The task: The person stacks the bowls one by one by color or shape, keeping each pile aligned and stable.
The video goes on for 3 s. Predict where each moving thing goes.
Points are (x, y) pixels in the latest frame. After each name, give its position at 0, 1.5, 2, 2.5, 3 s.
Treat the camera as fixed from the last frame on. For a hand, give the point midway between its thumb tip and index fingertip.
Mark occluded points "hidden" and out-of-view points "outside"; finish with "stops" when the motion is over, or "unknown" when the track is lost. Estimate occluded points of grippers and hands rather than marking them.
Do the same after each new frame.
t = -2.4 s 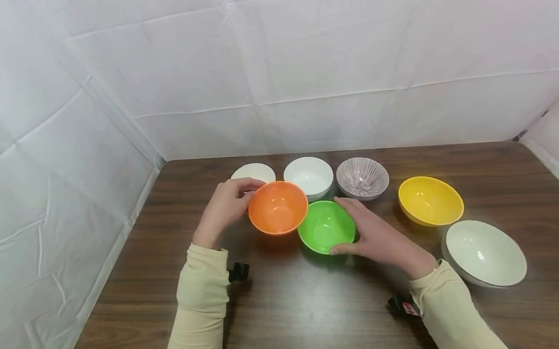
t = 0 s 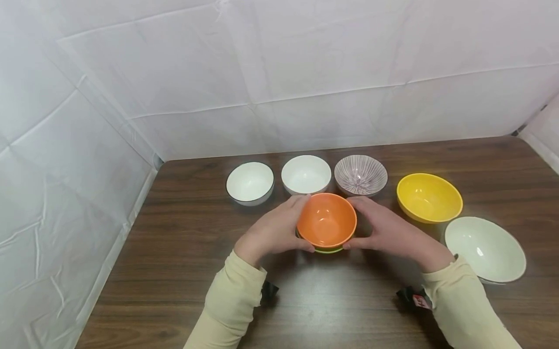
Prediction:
left hand: (317, 221) (312, 217) (280, 184) (247, 179) (249, 184)

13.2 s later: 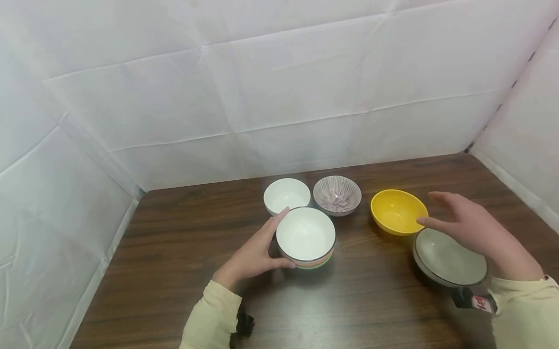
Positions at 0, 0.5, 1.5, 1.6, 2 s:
right hand: (422, 205) (440, 225) (452, 249) stops

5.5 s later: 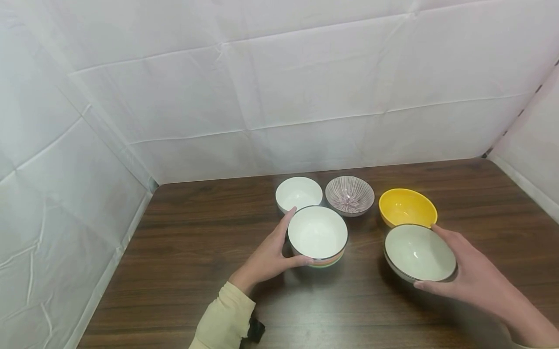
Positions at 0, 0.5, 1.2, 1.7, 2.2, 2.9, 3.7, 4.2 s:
large pale gray-green bowl with brown rim: (420, 254) (415, 254) (407, 250) (402, 249) (399, 246) (397, 242) (392, 231) (384, 223)
right hand: (420, 251) (416, 249) (408, 246) (403, 246) (401, 243) (399, 239) (392, 228) (383, 221)

